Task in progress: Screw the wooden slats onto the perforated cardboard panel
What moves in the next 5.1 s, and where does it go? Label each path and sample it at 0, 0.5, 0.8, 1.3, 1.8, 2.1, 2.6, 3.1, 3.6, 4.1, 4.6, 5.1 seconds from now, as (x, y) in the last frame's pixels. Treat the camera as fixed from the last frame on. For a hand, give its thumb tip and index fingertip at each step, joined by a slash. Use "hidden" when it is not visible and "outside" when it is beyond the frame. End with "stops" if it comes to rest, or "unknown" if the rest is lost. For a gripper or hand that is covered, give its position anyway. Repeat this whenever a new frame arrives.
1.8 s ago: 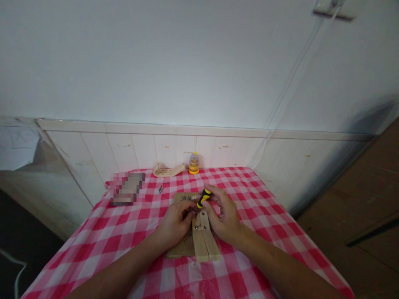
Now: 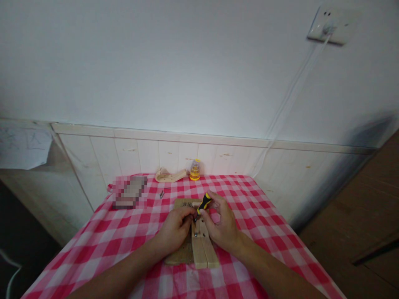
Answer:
yellow and black screwdriver: (204, 203) (206, 213) (204, 218) (204, 220) (203, 220) (204, 219) (205, 219) (205, 218) (205, 217) (210, 202) stops
left hand: (191, 217)/(198, 220) (191, 230)/(192, 233) (194, 234)/(191, 238) (196, 233)/(195, 238) (195, 233)/(194, 238) (194, 230)/(197, 236) (193, 233)/(196, 237) (189, 229)/(194, 231) (191, 216)/(194, 219) (193, 218)/(200, 221) stops
right hand: (204, 209)/(208, 192) (204, 220)/(210, 199) (205, 224)/(208, 205) (205, 224)/(207, 215) (206, 225)/(206, 212) (206, 223)/(202, 210) (203, 222)/(201, 211) (208, 222)/(204, 204) (206, 222)/(205, 203) (210, 204)/(212, 189) (207, 208)/(207, 190) (202, 206)/(210, 191)

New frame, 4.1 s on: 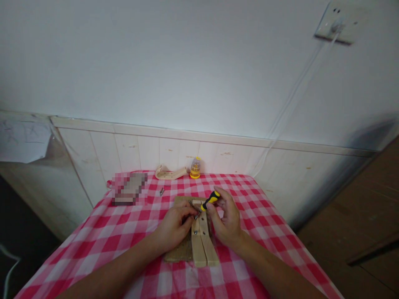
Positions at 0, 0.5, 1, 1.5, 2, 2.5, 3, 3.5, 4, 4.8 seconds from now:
yellow and black screwdriver: (210, 201) (206, 202) (208, 200) (206, 203) (206, 203) (206, 203) (204, 205) (205, 204) (206, 213) (203, 217)
left hand: (193, 216)/(200, 219) (191, 216)/(199, 219) (190, 216)/(198, 220) (189, 217)/(198, 221) (190, 216)/(198, 220) (190, 216)/(198, 221) (190, 216)/(197, 221) (189, 217)/(196, 219) (194, 231)/(196, 236) (198, 229)/(200, 236)
right hand: (210, 203)/(213, 187) (207, 206)/(208, 189) (203, 205)/(211, 190) (205, 207)/(206, 192) (206, 207)/(207, 191) (204, 205)/(207, 190) (206, 210)/(207, 194) (205, 210)/(207, 193) (205, 221)/(209, 199) (206, 222)/(204, 207)

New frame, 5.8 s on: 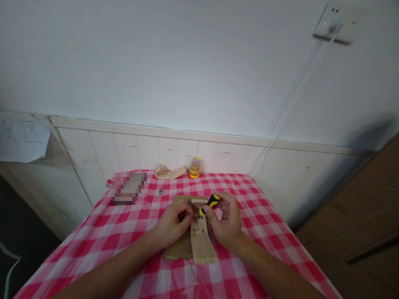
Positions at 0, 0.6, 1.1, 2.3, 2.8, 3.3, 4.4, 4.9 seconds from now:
yellow and black screwdriver: (211, 203) (209, 197) (205, 201) (206, 199) (207, 203) (206, 209) (203, 215) (206, 208)
left hand: (190, 215)/(193, 219) (190, 212)/(197, 217) (190, 214)/(196, 217) (191, 214)/(197, 218) (189, 215)/(193, 216) (191, 227)/(194, 229) (198, 227)/(196, 232) (191, 220)/(192, 220)
right hand: (208, 206)/(214, 193) (206, 201)/(211, 187) (208, 204)/(208, 191) (202, 202)/(209, 191) (206, 207)/(212, 195) (205, 216)/(210, 199) (200, 218)/(204, 210) (206, 211)/(211, 197)

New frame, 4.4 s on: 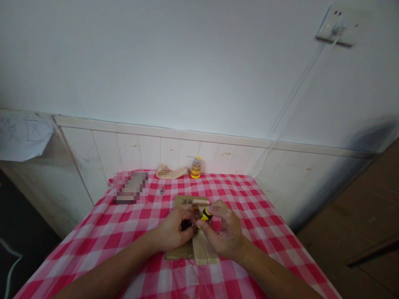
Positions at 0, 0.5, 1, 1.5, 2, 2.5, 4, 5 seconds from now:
yellow and black screwdriver: (205, 216) (208, 209) (210, 198) (208, 199) (209, 199) (209, 200) (205, 217) (205, 217)
left hand: (199, 227)/(197, 232) (192, 220)/(193, 221) (192, 215)/(198, 219) (192, 216)/(197, 219) (191, 216)/(198, 219) (191, 218)/(195, 216) (197, 227)/(199, 232) (198, 228)/(198, 233)
right hand: (202, 219)/(206, 211) (208, 212)/(213, 198) (209, 202)/(216, 190) (209, 203)/(213, 192) (206, 203)/(213, 192) (207, 205)/(214, 193) (202, 219)/(204, 210) (204, 219)/(206, 209)

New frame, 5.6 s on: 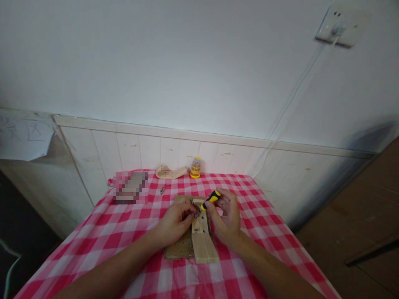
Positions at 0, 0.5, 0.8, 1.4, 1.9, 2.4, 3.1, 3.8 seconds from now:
yellow and black screwdriver: (211, 199) (208, 203) (208, 204) (207, 204) (209, 203) (208, 204) (207, 203) (210, 209)
left hand: (192, 215)/(197, 216) (192, 215)/(198, 220) (192, 215)/(198, 219) (192, 215)/(197, 220) (192, 215)/(196, 221) (191, 216)/(197, 220) (192, 216)/(197, 220) (193, 225)/(193, 222)
right hand: (210, 201)/(217, 189) (208, 207)/(211, 195) (210, 209)/(210, 195) (205, 205)/(207, 194) (203, 206)/(211, 193) (206, 209)/(211, 195) (205, 205)/(207, 193) (209, 214)/(212, 197)

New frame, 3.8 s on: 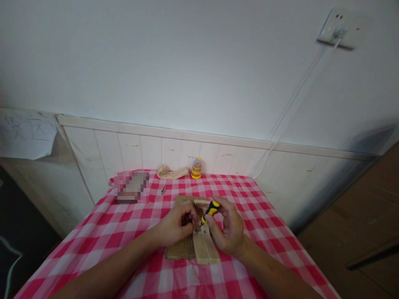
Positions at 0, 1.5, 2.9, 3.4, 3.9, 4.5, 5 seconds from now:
yellow and black screwdriver: (211, 210) (210, 216) (206, 216) (207, 216) (207, 216) (209, 216) (205, 217)
left hand: (194, 226)/(194, 223) (197, 229)/(200, 234) (189, 229)/(199, 229) (189, 230)/(198, 229) (190, 229)/(197, 227) (189, 218)/(195, 212) (191, 216)/(199, 216)
right hand: (210, 215)/(213, 197) (205, 221)/(211, 208) (208, 219)/(207, 202) (207, 220)/(207, 204) (207, 220)/(208, 203) (204, 219)/(210, 203) (207, 220)/(205, 204)

